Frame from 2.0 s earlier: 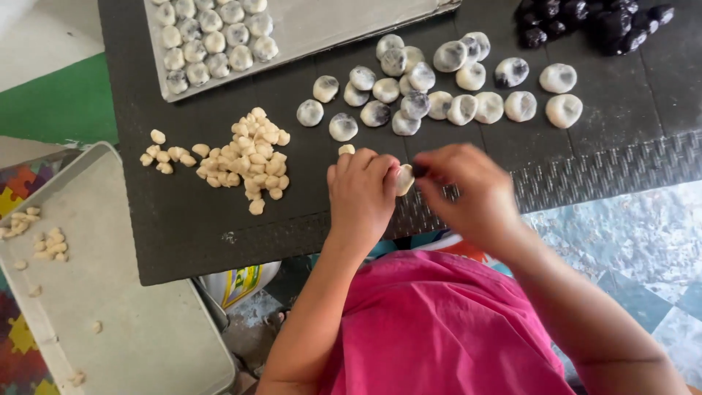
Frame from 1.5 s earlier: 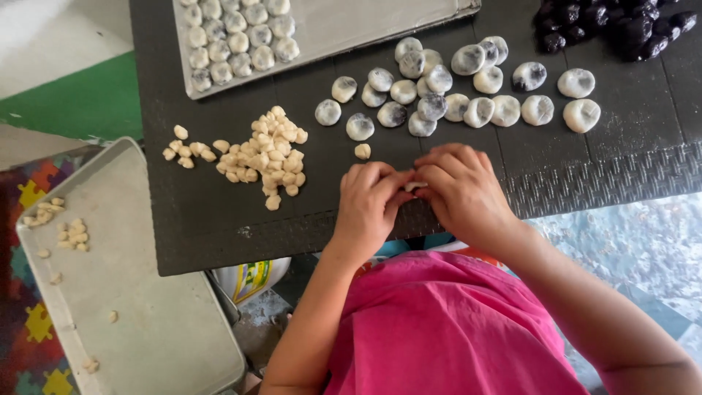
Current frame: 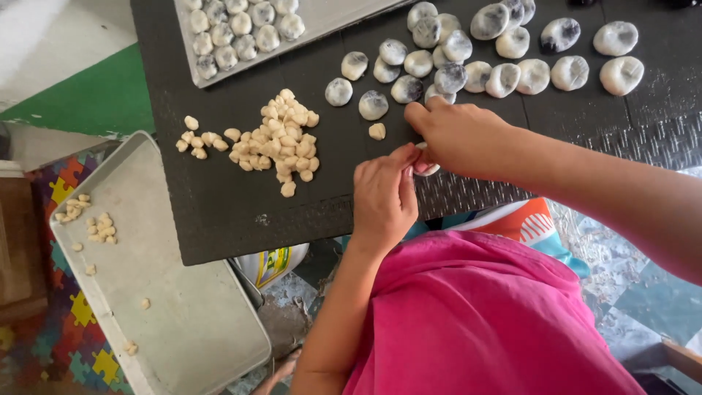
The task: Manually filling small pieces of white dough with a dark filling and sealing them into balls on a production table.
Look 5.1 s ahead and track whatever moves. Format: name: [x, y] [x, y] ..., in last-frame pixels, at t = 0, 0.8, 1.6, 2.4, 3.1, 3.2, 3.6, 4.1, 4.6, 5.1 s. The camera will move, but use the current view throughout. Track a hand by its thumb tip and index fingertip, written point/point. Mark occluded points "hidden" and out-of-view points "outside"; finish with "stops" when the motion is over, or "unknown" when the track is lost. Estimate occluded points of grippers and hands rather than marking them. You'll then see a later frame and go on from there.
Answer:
white dough piece: [427, 163] [553, 106] stops
white dough piece: [377, 132] [442, 163] [431, 157] [426, 155] [436, 177] [442, 172] [425, 162] [428, 156] [430, 165] [508, 82]
dark filling piece: hidden hidden hidden [425, 168] [422, 187] [432, 178] [425, 170] hidden hidden hidden
left hand: [410, 167]/[414, 150] [444, 177]/[441, 162] [446, 209]/[439, 161] [419, 157]/[416, 154] [430, 195]/[424, 172] [435, 203]/[414, 157] [421, 170]/[414, 156] [433, 166]/[417, 144] [389, 170]/[389, 163] [303, 175]/[303, 169]
right hand: [420, 173]/[426, 128] [470, 165]/[474, 139] outside [431, 177]/[431, 172] [430, 196]/[430, 175] [440, 180]/[441, 169] [426, 184]/[420, 161] [433, 160]/[428, 145] [424, 175]/[419, 142] [480, 97]/[491, 82]

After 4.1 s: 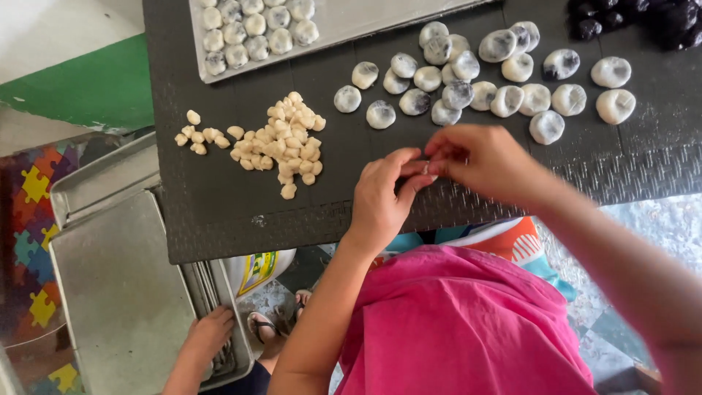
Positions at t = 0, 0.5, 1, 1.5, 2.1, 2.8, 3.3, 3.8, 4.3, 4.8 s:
white dough piece: [427, 167] [426, 177] [507, 102] [528, 71] stops
dark filling piece: hidden hidden hidden hidden hidden hidden hidden [628, 102] [411, 188] [414, 191]
left hand: [434, 176]/[420, 154] [391, 177]/[391, 170] [305, 176]/[306, 170] [385, 187]/[389, 166] [420, 218]/[411, 181] [421, 218]/[408, 187] [419, 212]/[407, 184] [416, 195]/[409, 183] [403, 176]/[399, 177] [402, 195]/[400, 182]
right hand: [433, 170]/[429, 155] [423, 184]/[419, 152] [483, 112]/[495, 100] [416, 180]/[409, 168] [455, 181]/[444, 147] [664, 46]/[701, 1] unknown

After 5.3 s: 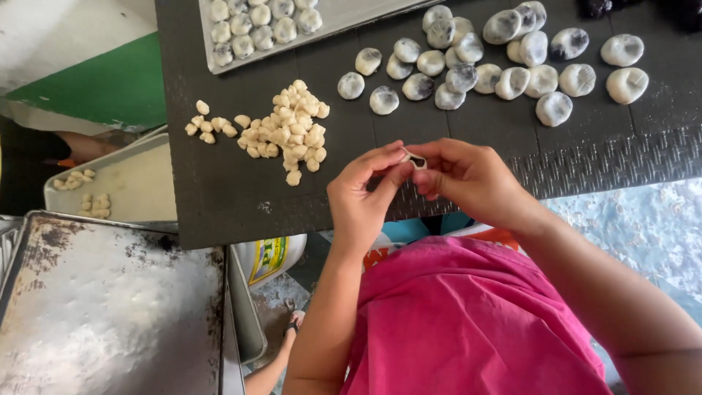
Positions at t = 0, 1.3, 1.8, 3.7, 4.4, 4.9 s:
white dough piece: [415, 159] [440, 132] [440, 44] stops
white dough piece: hidden [291, 171] [429, 154] [444, 161] [451, 155] [468, 118]
left hand: [418, 169]/[410, 154] [287, 183]/[280, 174] [410, 179]/[406, 148] [425, 161]/[424, 158] [429, 170]/[433, 150] [445, 169]/[434, 149]
right hand: [417, 167]/[415, 157] [428, 131]/[431, 130] [426, 161]/[422, 158] [521, 149]/[521, 125] [448, 164]/[438, 156] [477, 127]/[477, 118]

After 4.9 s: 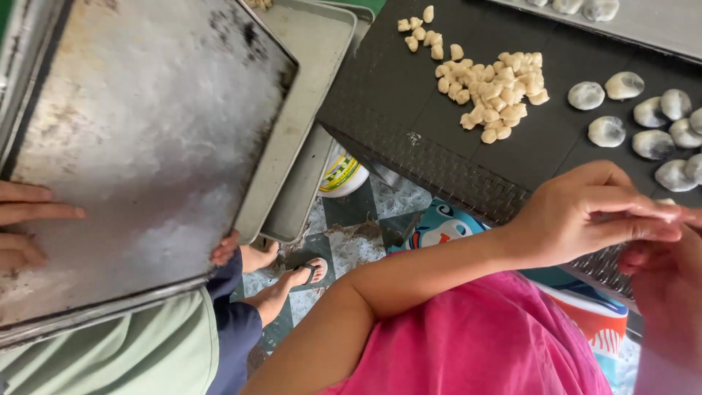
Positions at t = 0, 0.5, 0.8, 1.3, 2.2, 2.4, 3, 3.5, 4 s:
white dough piece: [666, 205] [610, 214] [594, 225] [586, 227] [679, 107] stops
white dough piece: hidden hidden hidden hidden [493, 103] [493, 106] [556, 115] [637, 215] [627, 250]
left hand: [646, 232]/[665, 209] [595, 218]/[602, 214] [595, 213]/[619, 197] [499, 107]/[510, 88] [491, 111]/[495, 96] [500, 104]/[503, 88] [561, 123]/[564, 115] [577, 200]/[606, 189] [633, 273]/[661, 241]
right hand: [667, 219]/[675, 211] [628, 223]/[620, 195] [607, 215]/[616, 199] [590, 223]/[594, 206] [642, 214]/[658, 201] [646, 212]/[656, 202] [575, 207]/[578, 194] [619, 223]/[647, 203] [612, 257]/[632, 223]

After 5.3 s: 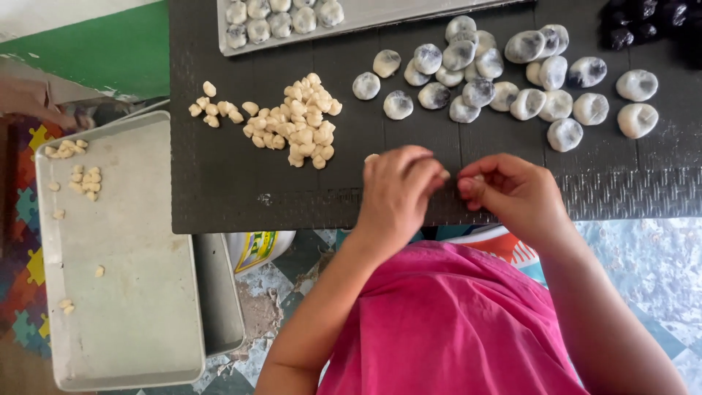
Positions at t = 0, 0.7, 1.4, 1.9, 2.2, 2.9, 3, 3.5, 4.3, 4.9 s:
white dough piece: hidden [353, 188] [387, 211] [428, 219] [461, 195] [478, 166] [483, 167] [475, 164] [464, 159] [466, 159]
white dough piece: [371, 159] [371, 159] [371, 159] [371, 159] [376, 157] [362, 131] [368, 129] stops
white dough piece: [474, 182] [466, 187] [429, 145] stops
left hand: [446, 180]/[438, 174] [343, 185]/[358, 173] [390, 229]/[390, 207] [402, 220]/[408, 215] [382, 163]/[372, 156] [379, 172]/[394, 148] [426, 165]/[434, 139] [447, 190]/[444, 152] [461, 199]/[458, 160] [463, 179]/[463, 161]
right hand: [463, 183]/[462, 174] [471, 206]/[470, 205] [395, 217]/[388, 191] [430, 226]/[426, 211] [453, 198]/[452, 192] [473, 173]/[472, 158] [484, 175]/[476, 161] [442, 170]/[444, 156] outside [695, 62]/outside

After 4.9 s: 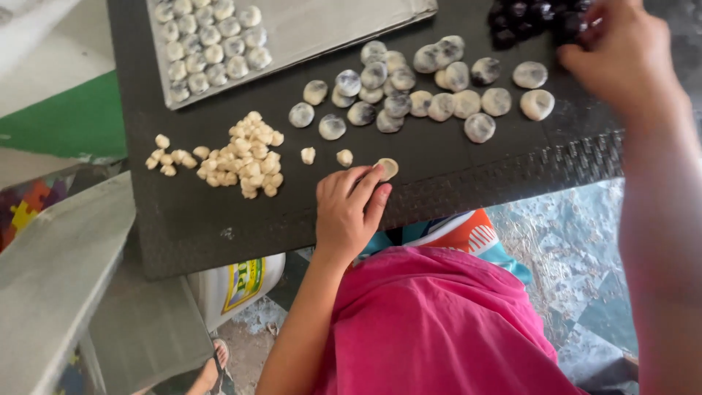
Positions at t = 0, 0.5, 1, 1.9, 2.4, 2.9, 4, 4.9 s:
white dough piece: [386, 169] [387, 171] [373, 178] [384, 182] [389, 179] [384, 181] [520, 129] [520, 129]
white dough piece: [344, 158] [344, 158] [344, 158] [344, 158] [344, 158] [332, 161] [366, 175] [362, 175]
left hand: [386, 188]/[385, 171] [380, 170]/[378, 172] [375, 185]/[367, 174] [384, 194]/[379, 177] [392, 190]/[371, 153] [347, 164]/[340, 153] [370, 199]/[364, 164] [377, 201]/[373, 177]
right hand: [573, 51]/[591, 29] [412, 161]/[414, 139] [372, 181]/[376, 169] [388, 183]/[382, 172] [383, 177]/[385, 157] [377, 180]/[378, 163] [373, 190]/[368, 179] [591, 43]/[586, 24]

